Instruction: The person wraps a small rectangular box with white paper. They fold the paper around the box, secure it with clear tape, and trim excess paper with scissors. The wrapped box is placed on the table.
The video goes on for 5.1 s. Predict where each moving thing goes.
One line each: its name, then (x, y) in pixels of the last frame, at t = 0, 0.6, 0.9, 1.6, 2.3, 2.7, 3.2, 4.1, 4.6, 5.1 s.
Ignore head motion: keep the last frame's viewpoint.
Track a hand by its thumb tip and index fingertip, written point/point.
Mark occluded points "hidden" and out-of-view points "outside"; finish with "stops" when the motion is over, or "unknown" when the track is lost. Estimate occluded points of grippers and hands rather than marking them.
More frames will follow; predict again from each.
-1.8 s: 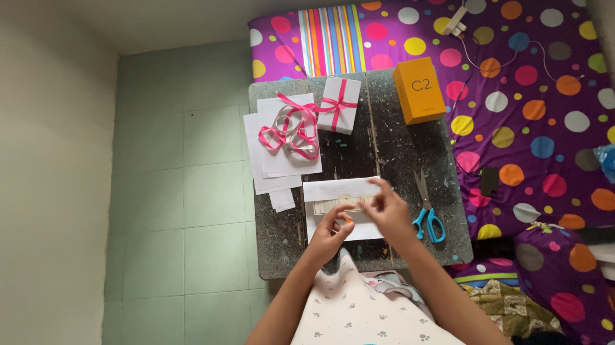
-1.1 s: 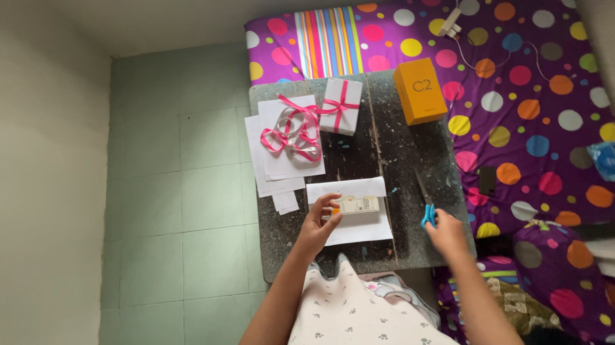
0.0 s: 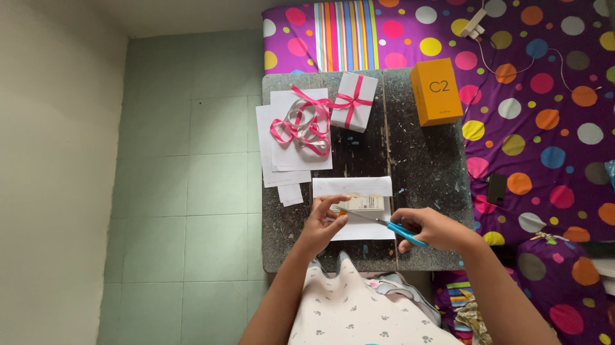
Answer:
blue-handled scissors: (387, 224) (425, 212) (451, 206) stops
small roll of clear tape: (341, 213) (311, 215) (304, 217) stops
left hand: (347, 219)/(349, 200) (322, 216)/(310, 190) (320, 218)/(303, 193) (350, 230)/(333, 197) (348, 224)/(340, 193) (338, 214)/(350, 186) (333, 212)/(330, 180) (335, 212)/(333, 190) (332, 210)/(333, 195) (333, 212)/(330, 195)
right hand: (396, 254)/(392, 230) (415, 232)/(431, 218) (434, 223)/(463, 217) (345, 202)/(339, 201) (347, 194)/(343, 197) (368, 183)/(365, 187) (349, 194)/(351, 195) (342, 195)/(347, 196) stops

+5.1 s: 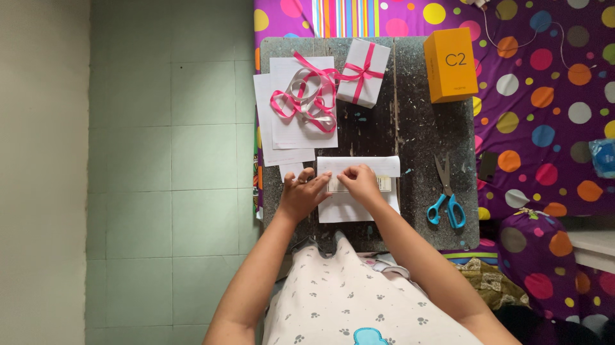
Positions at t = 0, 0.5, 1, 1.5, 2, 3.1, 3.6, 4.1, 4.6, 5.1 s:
white wrapping paper sheet: (358, 190) (358, 190) (358, 190) (358, 190) (358, 190) (362, 187) (358, 188) (353, 175) stops
left hand: (329, 194)/(327, 176) (330, 196)/(328, 175) (328, 193)/(328, 177) (330, 195)/(326, 179) (331, 192)/(326, 177) (332, 226)/(331, 206) (327, 218)/(328, 212) (323, 191)/(318, 191) (321, 180)/(311, 185) (336, 181)/(321, 172)
right hand: (339, 176)/(345, 178) (336, 176)/(343, 177) (336, 175)/(343, 177) (335, 176)/(342, 179) (334, 178)/(341, 180) (393, 233)/(400, 206) (383, 229)/(387, 204) (376, 189)/(383, 182) (373, 179)/(380, 174) (374, 178)/(381, 174)

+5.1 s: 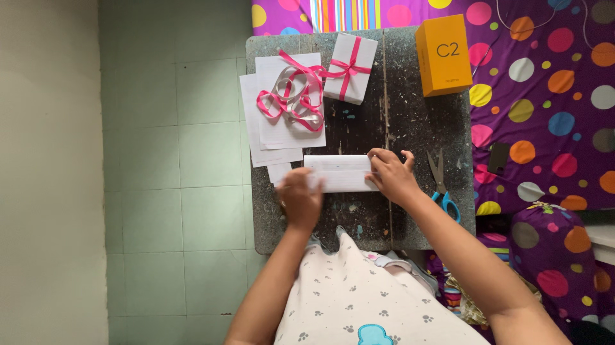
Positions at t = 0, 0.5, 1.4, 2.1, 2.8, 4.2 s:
white wrapping paper sheet: (344, 173) (347, 172) (346, 187) (346, 186) (345, 175) (344, 170)
left hand: (328, 181)/(312, 173) (343, 181)/(334, 154) (342, 216)/(345, 203) (342, 213)/(344, 202) (338, 196)/(344, 196) (304, 174)/(297, 178)
right hand: (366, 177)/(374, 173) (370, 172)/(381, 167) (350, 194)/(336, 158) (351, 192)/(336, 163) (359, 206)/(358, 174) (361, 176)/(361, 168)

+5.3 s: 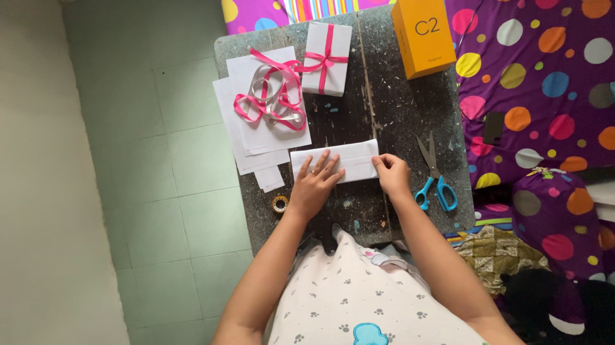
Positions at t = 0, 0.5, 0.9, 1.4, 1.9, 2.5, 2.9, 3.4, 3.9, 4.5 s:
white wrapping paper sheet: (336, 162) (336, 162) (337, 162) (344, 159) (358, 170) (353, 174) (364, 179) (357, 174) (350, 165) (351, 164)
left hand: (332, 180)/(342, 170) (332, 177)/(315, 149) (332, 174)/(317, 149) (341, 176)/(324, 165) (351, 188)/(347, 170) (349, 192)/(345, 177) (358, 196)/(352, 183) (358, 182)/(353, 178) (362, 179)/(356, 178) (353, 187)/(342, 152)
right hand: (375, 159)/(376, 163) (374, 158)/(375, 162) (375, 158)/(375, 161) (383, 145)/(392, 137) (367, 154)/(367, 145) (356, 159)/(361, 145) (390, 149)/(388, 141) (385, 124)/(404, 110) (361, 163)/(360, 163) (356, 160)/(360, 152)

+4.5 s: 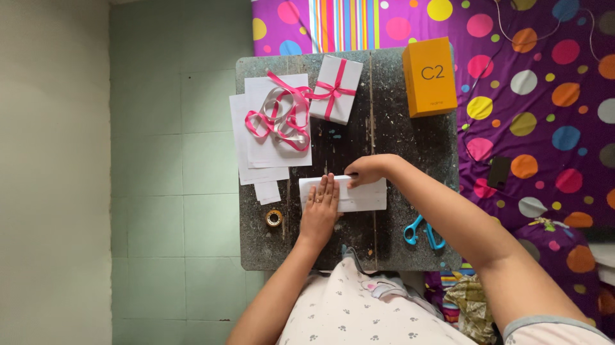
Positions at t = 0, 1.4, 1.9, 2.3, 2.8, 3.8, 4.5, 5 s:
small roll of clear tape: (274, 218) (274, 218) (274, 218) (274, 218) (274, 218) (274, 218) (274, 218) (288, 211)
left hand: (343, 215)/(336, 180) (330, 206)/(335, 186) (331, 205)/(344, 188) (346, 217)/(336, 187) (340, 217)/(328, 189) (310, 197)/(306, 201) (283, 220)/(262, 207) (297, 220)/(285, 210)
right hand: (348, 189)/(354, 182) (349, 207)/(344, 188) (379, 189)/(383, 191) (381, 189)/(385, 189) (360, 216)/(349, 192) (353, 217)/(343, 194) (357, 209)/(344, 195) (357, 209)/(344, 194)

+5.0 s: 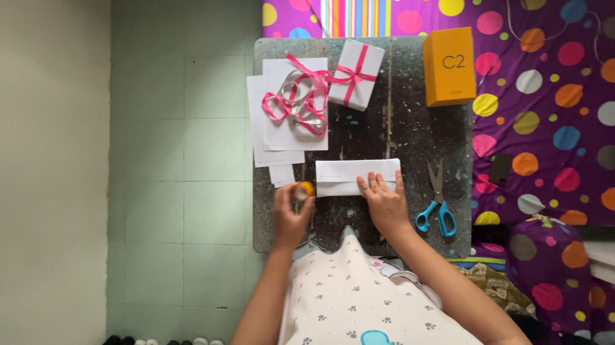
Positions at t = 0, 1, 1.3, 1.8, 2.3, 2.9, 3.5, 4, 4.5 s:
small roll of clear tape: (304, 191) (369, 160) (371, 157) (366, 162) (364, 161) (372, 163) stops
left hand: (313, 200)/(300, 190) (373, 170)/(367, 152) (373, 172)/(369, 151) (362, 160)/(367, 154) (367, 161)/(367, 154) (366, 162)/(373, 153) (372, 167)/(372, 156) stops
right hand: (373, 191)/(360, 177) (389, 175)/(387, 174) (374, 161)/(371, 161) (369, 172)/(367, 164) (370, 170)/(371, 166) (380, 169)/(376, 164) stops

